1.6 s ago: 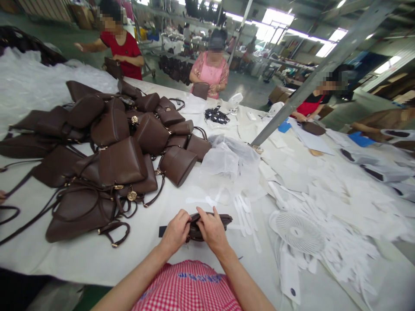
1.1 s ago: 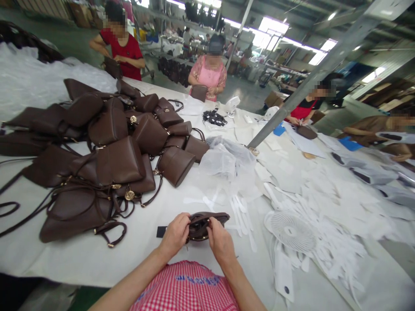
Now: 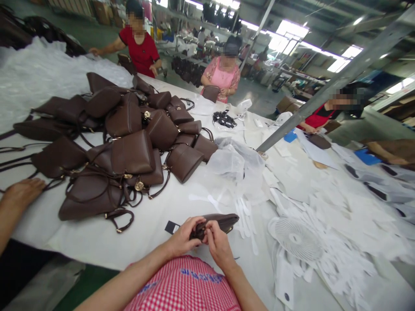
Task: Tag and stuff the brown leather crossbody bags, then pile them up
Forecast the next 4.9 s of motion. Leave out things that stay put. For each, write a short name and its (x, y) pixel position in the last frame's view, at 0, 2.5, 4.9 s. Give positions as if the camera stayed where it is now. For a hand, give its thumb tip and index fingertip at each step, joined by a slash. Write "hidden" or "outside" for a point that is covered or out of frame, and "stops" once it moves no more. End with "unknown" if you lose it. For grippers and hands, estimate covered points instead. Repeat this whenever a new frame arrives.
brown leather crossbody bag: (214, 225) (326, 204) (326, 204)
brown leather crossbody bag: (132, 153) (196, 233) hidden
left hand: (198, 240)/(205, 221) (177, 223)/(178, 204) unknown
right hand: (207, 230)/(204, 231) (227, 231)/(227, 216) unknown

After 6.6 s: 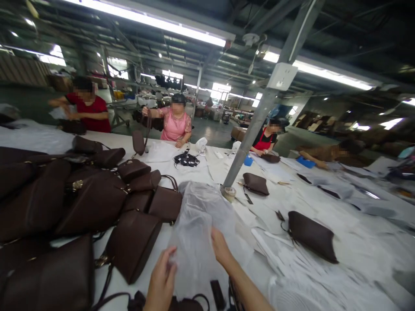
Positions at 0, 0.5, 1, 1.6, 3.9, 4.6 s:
brown leather crossbody bag: (178, 305) (178, 305) (178, 305) outside outside outside

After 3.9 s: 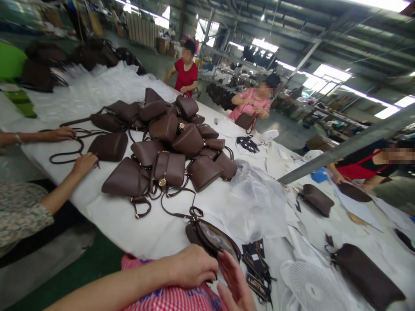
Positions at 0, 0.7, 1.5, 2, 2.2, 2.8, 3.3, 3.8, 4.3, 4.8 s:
brown leather crossbody bag: (213, 240) (208, 245) (208, 247) (202, 243) (200, 241) (200, 242) (200, 242) (200, 242) (207, 245) (206, 244)
black hang tag: hidden (208, 220) hidden hidden hidden hidden hidden hidden (191, 213) (199, 212)
left hand: (213, 278)/(215, 286) (191, 226)/(197, 223) (195, 224)/(198, 225) (186, 213)/(189, 216) (186, 210)/(188, 213) (189, 215)/(189, 210) (188, 214)/(188, 213) (185, 213)/(186, 211) (181, 212)/(181, 209) (190, 214)/(194, 211)
right hand: (216, 281)/(218, 252) (210, 218)/(210, 223) (202, 219)/(202, 223) (196, 215)/(192, 218) (192, 212)/(188, 215) (192, 212)/(190, 216) (192, 212)/(190, 217) (192, 214)/(192, 218) (199, 228)/(193, 227) (203, 207)/(207, 205)

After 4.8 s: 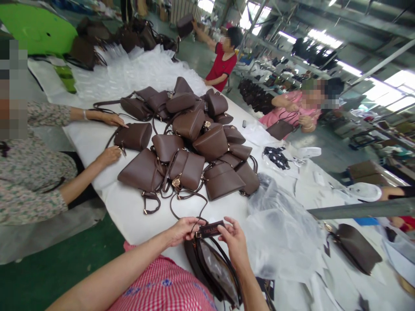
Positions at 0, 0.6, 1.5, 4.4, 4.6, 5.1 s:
brown leather crossbody bag: (213, 270) (200, 261) (206, 266) (212, 251) (213, 253) (216, 260)
black hang tag: (211, 229) (204, 232) (189, 238) stops
left hand: (201, 229)/(205, 224) (193, 216)/(197, 214) (180, 221)/(176, 226) (219, 197)/(217, 197) (214, 181)/(215, 184) (231, 198)/(223, 197)
right hand: (218, 226)/(221, 223) (200, 220)/(196, 221) (199, 252)/(202, 234) (280, 250)/(281, 264) (261, 251)/(262, 264) (250, 242)/(245, 243)

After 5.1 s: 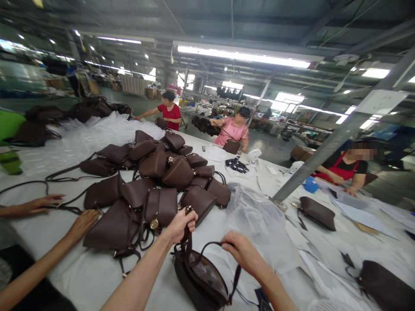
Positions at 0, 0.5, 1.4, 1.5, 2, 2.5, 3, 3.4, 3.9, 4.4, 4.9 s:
brown leather crossbody bag: (201, 280) (202, 274) (210, 270) (209, 270) (211, 273) (207, 268) (203, 263) (203, 262) (199, 272) (194, 273) (191, 276)
white paper strip: hidden hidden hidden hidden hidden hidden hidden (234, 243) (210, 275) (210, 274) (203, 259)
left hand: (196, 214)/(192, 216) (207, 242)/(211, 232) (208, 251)/(206, 250) (208, 250)/(205, 249) (205, 242)/(196, 247) (203, 242)/(194, 247) (197, 237)/(191, 245) (194, 228)/(190, 239) (209, 252)/(207, 262) (202, 239)/(198, 253) (201, 244)/(199, 254)
right hand: (225, 246)/(222, 251) (217, 236)/(214, 235) (240, 247)/(237, 245) (251, 257)/(245, 259) (239, 275)/(236, 270) (223, 266)/(219, 265) (210, 251)/(209, 250) (227, 230)/(226, 232) (205, 248)/(205, 249) (200, 250)/(203, 248) (202, 260)/(199, 252)

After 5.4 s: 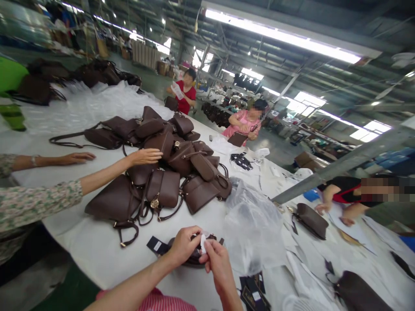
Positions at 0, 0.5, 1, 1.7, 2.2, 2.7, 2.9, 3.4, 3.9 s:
brown leather crossbody bag: (193, 254) (196, 253) (197, 253) (204, 252) (206, 250) (198, 246) (201, 243) (201, 241) (197, 242)
white paper strip: (203, 244) (205, 243) (206, 239) (207, 239) (209, 231) (205, 225) (209, 221) (213, 226) (205, 236)
left hand: (203, 235)/(208, 237) (203, 237)/(210, 235) (202, 240)/(208, 228) (199, 240)/(202, 243) (199, 247)/(209, 241) (194, 227)/(199, 223) (193, 258)/(202, 256) (202, 248)/(201, 250) (200, 250)/(204, 248)
right hand: (205, 238)/(201, 247) (207, 237)/(203, 246) (211, 230)/(204, 238) (211, 227)/(212, 232) (211, 214)/(210, 221) (208, 235)/(205, 222) (211, 227)/(208, 209) (210, 236)/(212, 219) (205, 246)/(200, 244)

